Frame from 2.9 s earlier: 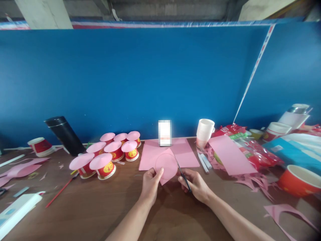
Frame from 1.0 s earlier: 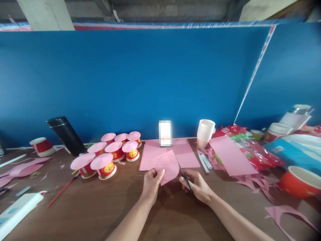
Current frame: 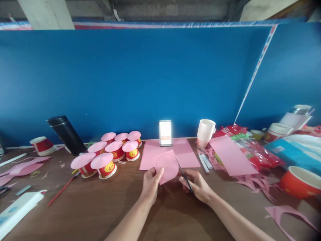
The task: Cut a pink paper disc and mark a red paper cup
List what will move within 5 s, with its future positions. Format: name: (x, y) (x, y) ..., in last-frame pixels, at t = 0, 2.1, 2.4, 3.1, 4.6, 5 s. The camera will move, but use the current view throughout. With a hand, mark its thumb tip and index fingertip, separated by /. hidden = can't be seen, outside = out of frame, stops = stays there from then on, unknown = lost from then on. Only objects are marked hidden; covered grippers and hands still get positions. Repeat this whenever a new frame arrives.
pink paper piece with traced circle: (167, 165) (167, 164) (151, 155) (164, 164) (151, 160) (148, 159)
black-handled scissors: (183, 174) (183, 173) (188, 172) (204, 166) (175, 174) (171, 178)
left hand: (163, 168)/(163, 173) (162, 167)/(162, 170) (151, 163)/(149, 162) (159, 168)/(158, 164) (156, 164)/(153, 165) (154, 163)/(152, 164)

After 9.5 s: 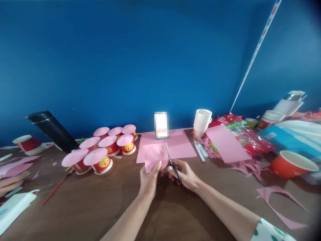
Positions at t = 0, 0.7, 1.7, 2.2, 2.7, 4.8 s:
right hand: (169, 169)/(166, 166) (169, 168)/(165, 166) (169, 168)/(166, 166) (169, 168)/(165, 166) (169, 168)/(165, 166) (168, 177)/(165, 170)

